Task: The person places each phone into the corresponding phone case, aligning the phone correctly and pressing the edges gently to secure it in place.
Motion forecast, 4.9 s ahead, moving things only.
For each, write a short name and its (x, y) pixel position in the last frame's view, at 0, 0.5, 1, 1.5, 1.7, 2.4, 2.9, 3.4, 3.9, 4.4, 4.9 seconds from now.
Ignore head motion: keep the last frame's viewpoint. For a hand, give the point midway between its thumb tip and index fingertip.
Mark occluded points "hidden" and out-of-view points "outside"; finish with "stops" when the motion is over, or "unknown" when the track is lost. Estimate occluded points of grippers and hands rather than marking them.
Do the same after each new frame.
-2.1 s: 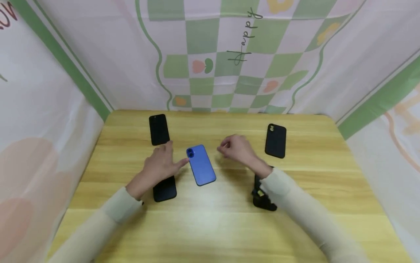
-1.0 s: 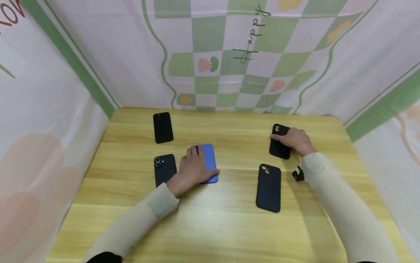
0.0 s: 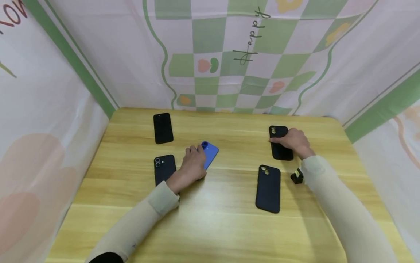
blue phone: (205, 160) (205, 159) (205, 160) (204, 163) (204, 162) (205, 154) (207, 152) (211, 153) (214, 154) (214, 153) (213, 151)
black phone case: (281, 143) (280, 143) (280, 143) (278, 141) (273, 140) (252, 135) (240, 134) (224, 139) (215, 144) (213, 147) (212, 149)
left hand: (212, 156) (211, 157) (214, 157) (215, 154) (213, 153) (212, 146) (212, 142) (215, 141) (214, 138) stops
right hand: (286, 142) (286, 142) (286, 141) (289, 137) (286, 135) (263, 129) (250, 128) (234, 133) (226, 137) (223, 140) (223, 144)

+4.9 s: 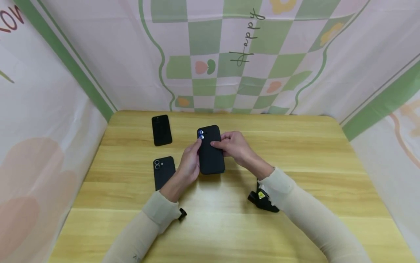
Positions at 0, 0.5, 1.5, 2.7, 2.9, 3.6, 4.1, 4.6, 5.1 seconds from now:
black phone case: (211, 150) (211, 150) (214, 154) (216, 159) (216, 159) (216, 158) (216, 157) (216, 157) (213, 151)
left hand: (212, 138) (215, 140) (220, 143) (223, 148) (224, 148) (223, 146) (223, 146) (223, 146) (218, 140)
right hand: (221, 144) (224, 143) (229, 133) (224, 136) (225, 136) (228, 137) (230, 136) (230, 136) (229, 140)

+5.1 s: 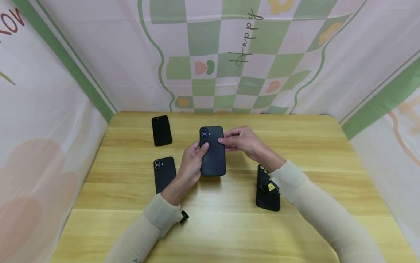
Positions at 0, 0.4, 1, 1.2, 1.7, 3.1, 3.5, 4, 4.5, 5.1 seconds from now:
black phone case: (213, 151) (212, 150) (214, 158) (213, 157) (206, 149) (208, 154) (209, 152) (212, 154) (218, 170) (217, 157)
left hand: (218, 140) (217, 140) (219, 144) (218, 142) (209, 136) (209, 143) (208, 139) (209, 142) (223, 161) (220, 147)
right hand: (229, 140) (228, 142) (229, 148) (228, 147) (225, 154) (231, 155) (235, 149) (238, 150) (238, 159) (240, 145)

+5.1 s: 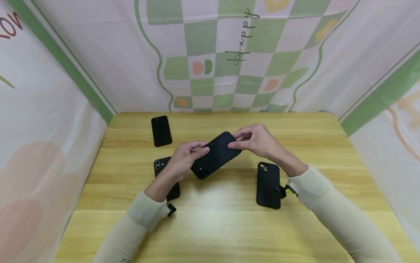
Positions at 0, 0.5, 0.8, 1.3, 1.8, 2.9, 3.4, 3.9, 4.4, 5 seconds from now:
black phone case: (216, 156) (213, 152) (213, 153) (214, 153) (214, 145) (218, 164) (214, 158) (213, 149) (212, 164) (211, 176)
left hand: (219, 146) (215, 144) (216, 145) (216, 145) (211, 138) (221, 156) (216, 145) (217, 147) (213, 160) (214, 171)
right hand: (239, 143) (239, 141) (239, 142) (240, 143) (242, 139) (231, 161) (230, 156) (230, 151) (227, 165) (228, 178)

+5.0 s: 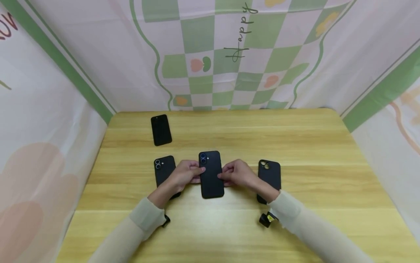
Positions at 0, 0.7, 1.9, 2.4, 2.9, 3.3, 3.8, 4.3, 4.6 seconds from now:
left hand: (214, 170) (212, 169) (208, 164) (163, 129) (165, 128) (173, 133) (172, 133) (167, 131) (165, 129)
right hand: (228, 177) (228, 179) (232, 179) (259, 166) (284, 176) (283, 179) (279, 176) (278, 177) (275, 179)

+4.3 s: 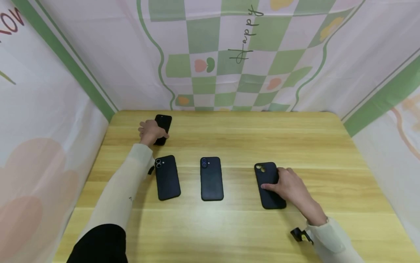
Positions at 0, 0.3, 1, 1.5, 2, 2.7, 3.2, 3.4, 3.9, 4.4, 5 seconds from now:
dark gray phone: (162, 130) (161, 129) (159, 131) (159, 129) (175, 129) (201, 138) (208, 144) (210, 144) (210, 147) stops
black phone case: (270, 186) (267, 184) (268, 185) (268, 183) (264, 172) (255, 150) (236, 138) (232, 137) (222, 138) (214, 140) (212, 143)
left hand: (169, 131) (167, 128) (166, 127) (166, 124) (179, 122) (206, 131) (212, 136) (213, 137) (214, 134) stops
right hand: (279, 179) (275, 182) (275, 183) (275, 182) (272, 169) (264, 149) (248, 136) (244, 135) (233, 135) (224, 137) (222, 140)

